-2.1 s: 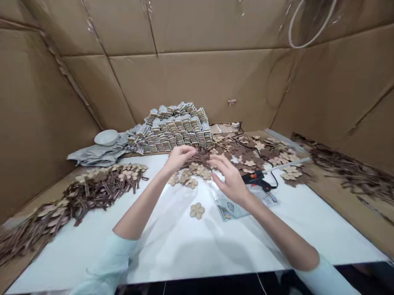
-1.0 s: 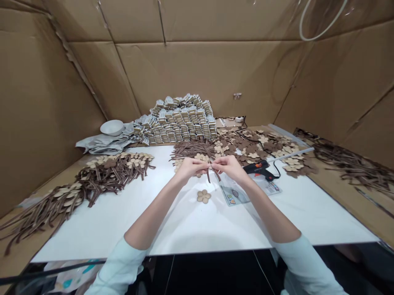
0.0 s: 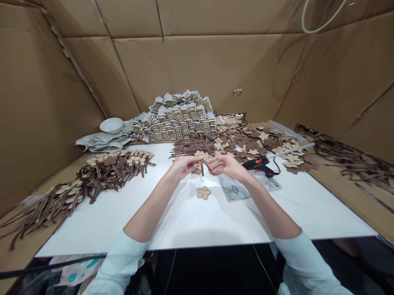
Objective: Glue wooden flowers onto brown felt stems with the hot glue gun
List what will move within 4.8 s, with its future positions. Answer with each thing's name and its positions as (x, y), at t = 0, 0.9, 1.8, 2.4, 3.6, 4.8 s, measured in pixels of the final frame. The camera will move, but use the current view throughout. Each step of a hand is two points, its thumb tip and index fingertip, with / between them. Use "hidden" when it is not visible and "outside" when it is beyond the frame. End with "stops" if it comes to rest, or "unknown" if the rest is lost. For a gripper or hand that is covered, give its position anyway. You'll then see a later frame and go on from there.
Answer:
black and orange hot glue gun: (258, 164) (258, 164) (256, 165) (255, 159) (231, 170) (231, 170)
brown felt stem: (203, 165) (213, 174) (183, 192) (173, 213) (181, 216) (182, 216)
tan wooden flower: (204, 193) (204, 193) (204, 193) (204, 193) (207, 183) (208, 182)
left hand: (201, 159)/(201, 158) (214, 171)/(213, 168) (188, 186)/(187, 184) (181, 212)/(185, 210) (194, 211)/(195, 212) (195, 212)/(196, 212)
right hand: (213, 174)/(209, 165) (210, 166)/(209, 167) (259, 173)/(261, 165) (254, 168)/(255, 167) (232, 177)/(231, 174) (232, 178)/(232, 173)

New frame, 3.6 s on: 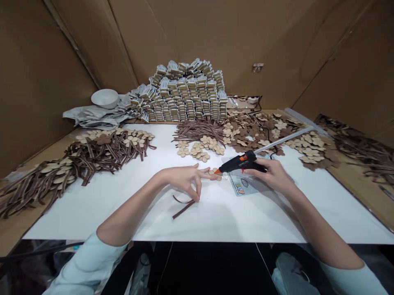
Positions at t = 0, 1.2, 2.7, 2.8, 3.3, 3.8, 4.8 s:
black and orange hot glue gun: (243, 161) (243, 161) (260, 147) (267, 144) (275, 158) stops
brown felt stem: (185, 207) (185, 207) (188, 208) (188, 207) (196, 204) (208, 180) (210, 172)
left hand: (199, 203)/(200, 204) (200, 204)/(201, 203) (201, 204)/(203, 202) (201, 204)/(203, 202) (202, 197)/(204, 195) (212, 169)/(211, 169) (210, 159)/(209, 158)
right hand: (244, 170)/(242, 165) (244, 170)/(242, 165) (265, 155)/(263, 149) (270, 154)/(269, 148) (273, 165)/(270, 162) (307, 169)/(320, 159) (206, 165)/(209, 154)

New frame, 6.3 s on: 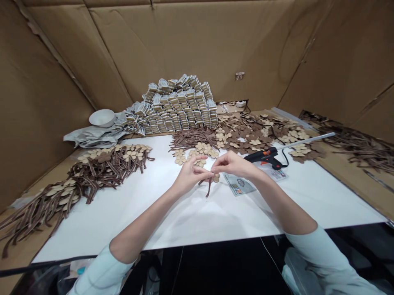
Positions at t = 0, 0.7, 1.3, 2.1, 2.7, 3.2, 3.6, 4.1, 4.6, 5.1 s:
brown felt stem: (209, 184) (210, 177) (207, 181) (206, 181) (205, 181) (206, 185) (201, 185) (201, 179) stops
left hand: (215, 174)/(208, 159) (214, 171)/(217, 176) (214, 171)/(213, 176) (216, 172)/(215, 179) (213, 174)/(212, 178) (213, 177)/(212, 179) (210, 178)/(209, 185) (210, 175)/(209, 179) (212, 175)/(206, 180) (212, 176)/(206, 182)
right hand: (212, 172)/(211, 175) (213, 161)/(214, 165) (209, 167)/(211, 171) (211, 167)/(212, 172) (211, 169)/(211, 172) (209, 171)/(209, 174) (210, 174)/(210, 178) (213, 173)/(212, 176) (212, 175)/(215, 177) (212, 175)/(216, 178)

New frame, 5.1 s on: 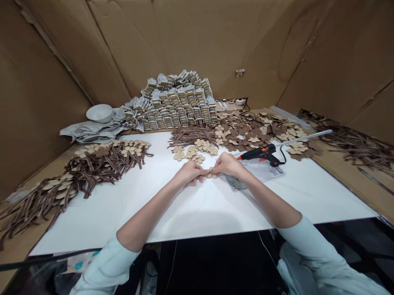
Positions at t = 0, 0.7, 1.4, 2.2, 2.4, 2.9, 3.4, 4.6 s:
brown felt stem: (203, 175) (202, 173) (200, 167) (200, 164) (200, 165) (194, 169) (193, 168) (198, 163)
tan wooden flower: (212, 175) (211, 173) (209, 167) (209, 163) (209, 163) (207, 164) (205, 164) (210, 162)
left hand: (211, 172)/(205, 178) (210, 177)/(205, 180) (202, 174)/(200, 176) (202, 173)/(200, 175) (203, 173)/(200, 175) (203, 164)/(201, 170) (201, 163)/(200, 167) (200, 169)/(198, 161)
right hand: (211, 171)/(214, 174) (213, 175)/(213, 169) (208, 167)/(207, 159) (207, 164)/(209, 155) (208, 164)/(210, 155) (207, 164)/(209, 156) (206, 164)/(210, 153) (207, 163)/(212, 153)

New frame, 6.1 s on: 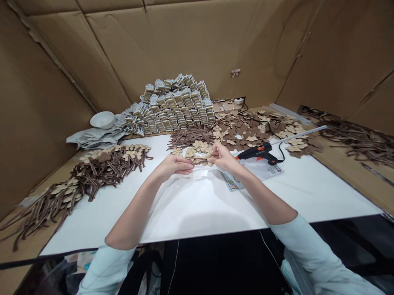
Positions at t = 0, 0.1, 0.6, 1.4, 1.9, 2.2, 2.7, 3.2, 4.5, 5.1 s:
brown felt stem: (198, 161) (198, 160) (195, 167) (192, 170) (194, 171) (195, 170) (192, 168) (192, 168) (195, 179) (180, 166)
tan wooden flower: (211, 159) (210, 159) (207, 162) (204, 163) (204, 162) (204, 160) (202, 160) (203, 160) (205, 168) (187, 155)
left hand: (194, 167)/(193, 164) (190, 169)/(191, 164) (197, 156)/(197, 154) (201, 161)/(200, 165) (202, 166)/(199, 159) (201, 163)/(199, 156) (200, 162)/(197, 154) (201, 162)/(198, 155) (201, 164)/(201, 164) (180, 151)/(181, 155)
right hand: (209, 160)/(214, 152) (210, 158)/(215, 151) (207, 161)/(211, 155) (202, 163)/(204, 154) (203, 163)/(209, 152) (203, 160)/(207, 152) (204, 159)/(205, 153) (203, 163)/(204, 156) (204, 170)/(207, 162) (197, 169)/(196, 154)

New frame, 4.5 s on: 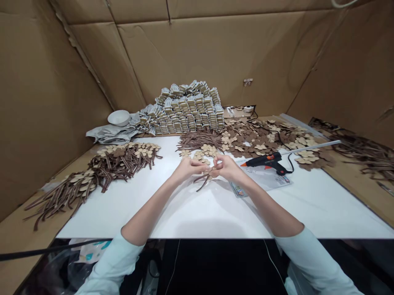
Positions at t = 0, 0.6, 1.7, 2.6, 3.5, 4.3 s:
brown felt stem: (202, 181) (189, 168) hidden hidden hidden hidden
tan wooden flower: (212, 172) (196, 158) hidden hidden hidden hidden
brown felt stem: hidden hidden hidden (211, 131) (213, 163) (208, 172)
left hand: (209, 167)/(209, 168) (190, 153)/(190, 157) (196, 144)/(197, 144) (210, 130)/(212, 131) (215, 159)/(208, 162) (217, 169)/(214, 167)
right hand: (212, 174)/(215, 166) (205, 172)/(205, 157) (210, 179)/(208, 176) (231, 169)/(227, 163) (228, 150)/(227, 147) (216, 166)/(211, 160)

